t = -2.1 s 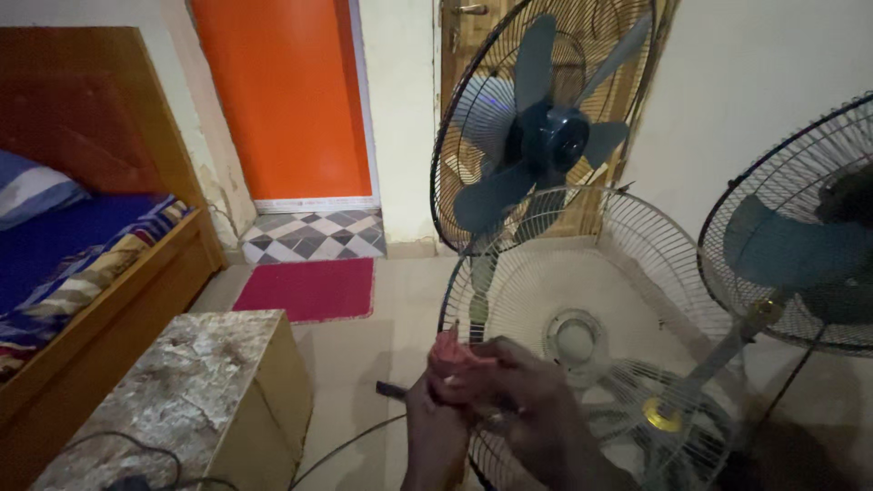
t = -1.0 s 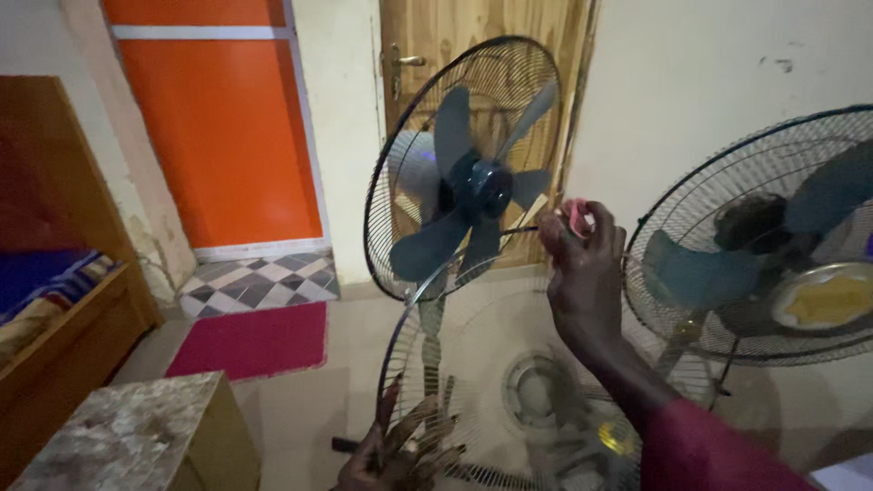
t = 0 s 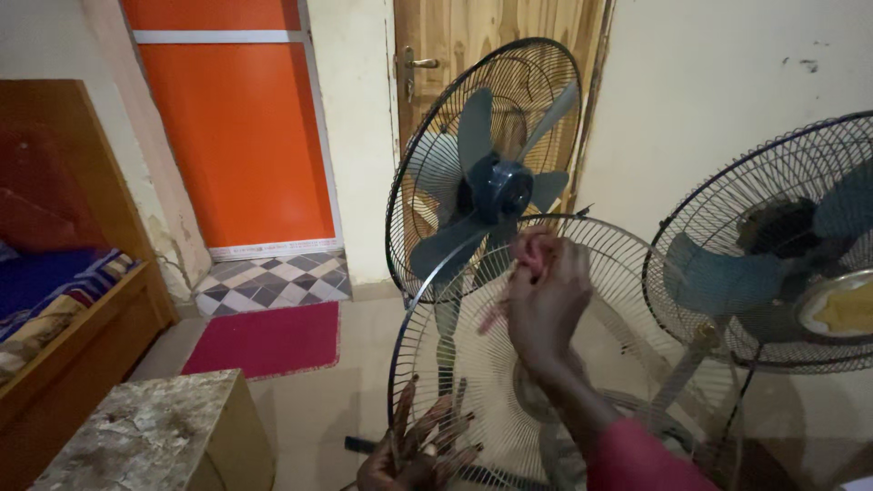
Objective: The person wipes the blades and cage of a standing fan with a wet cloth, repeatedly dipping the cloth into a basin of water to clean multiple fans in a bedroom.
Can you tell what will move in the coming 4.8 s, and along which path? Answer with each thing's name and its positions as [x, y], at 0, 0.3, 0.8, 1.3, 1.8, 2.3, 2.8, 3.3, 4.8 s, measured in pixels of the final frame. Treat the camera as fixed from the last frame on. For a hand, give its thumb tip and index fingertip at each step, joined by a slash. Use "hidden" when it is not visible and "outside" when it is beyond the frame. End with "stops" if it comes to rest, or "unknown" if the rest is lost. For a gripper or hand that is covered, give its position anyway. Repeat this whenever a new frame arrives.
pink cleaning cloth: [533, 254] [462, 272] [416, 386] [534, 363] [579, 334] [549, 281] [456, 362] [511, 394] [565, 299]
round wire fan front grille: [554, 371] [559, 366] [559, 377] [553, 385] [553, 384] [556, 384] [564, 389] [554, 397] [546, 375]
right hand: [530, 265]/[545, 248] [466, 296]/[462, 268] [431, 440]/[417, 383] [560, 348]/[537, 337] [588, 328]/[579, 332] [551, 306]/[551, 279] [460, 378]/[455, 362] [544, 384]/[517, 368] [552, 321]/[552, 273]

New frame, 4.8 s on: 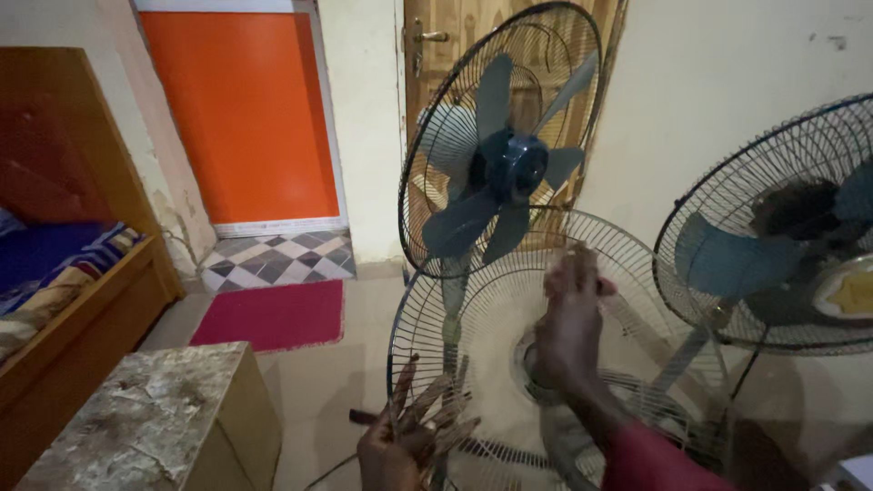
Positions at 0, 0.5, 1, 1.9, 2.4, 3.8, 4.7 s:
pink cleaning cloth: [573, 284] [487, 330] [473, 400] [484, 336] [476, 451] [491, 456] [562, 279]
round wire fan front grille: [551, 359] [551, 361] [551, 367] [549, 374] [550, 378] stops
right hand: [558, 305]/[561, 257] [481, 374]/[466, 306] [473, 437]/[449, 404] [494, 343]/[486, 322] [479, 484]/[472, 447] [497, 468]/[493, 427] [588, 284]/[557, 257]

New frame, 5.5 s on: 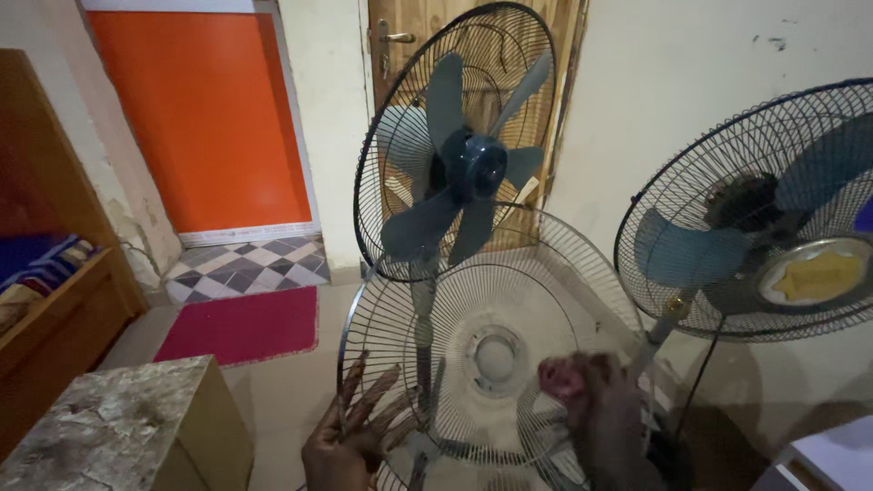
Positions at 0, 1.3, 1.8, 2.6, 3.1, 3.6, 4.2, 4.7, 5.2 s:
pink cleaning cloth: [565, 382] [510, 407] [509, 420] [500, 490] outside outside outside outside outside
round wire fan front grille: [495, 355] [466, 370] [447, 412] [454, 481] outside outside hidden hidden hidden
left hand: [371, 419]/[364, 367] [354, 438]/[338, 379] [326, 443]/[342, 422] outside/[364, 490] outside outside outside outside outside
right hand: [578, 397]/[574, 360] [552, 367]/[533, 357] [544, 374]/[529, 364] [508, 472]/[497, 461] outside outside [461, 473]/[437, 472] outside outside

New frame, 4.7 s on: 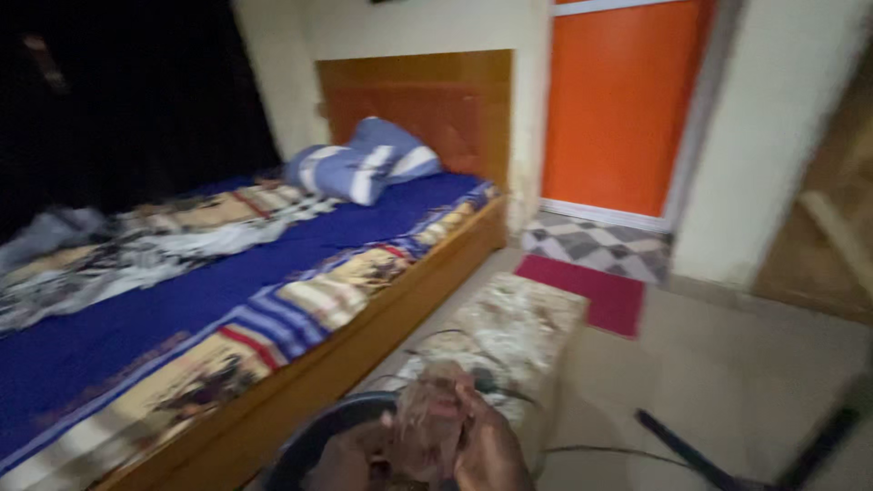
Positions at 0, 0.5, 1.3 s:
pink cleaning cloth: [428, 420] [307, 463] [236, 457]
left hand: [385, 418]/[401, 426] [295, 464]/[291, 449] [242, 482]/[237, 449]
right hand: [468, 388]/[454, 378] [326, 418]/[336, 399] [251, 417]/[255, 431]

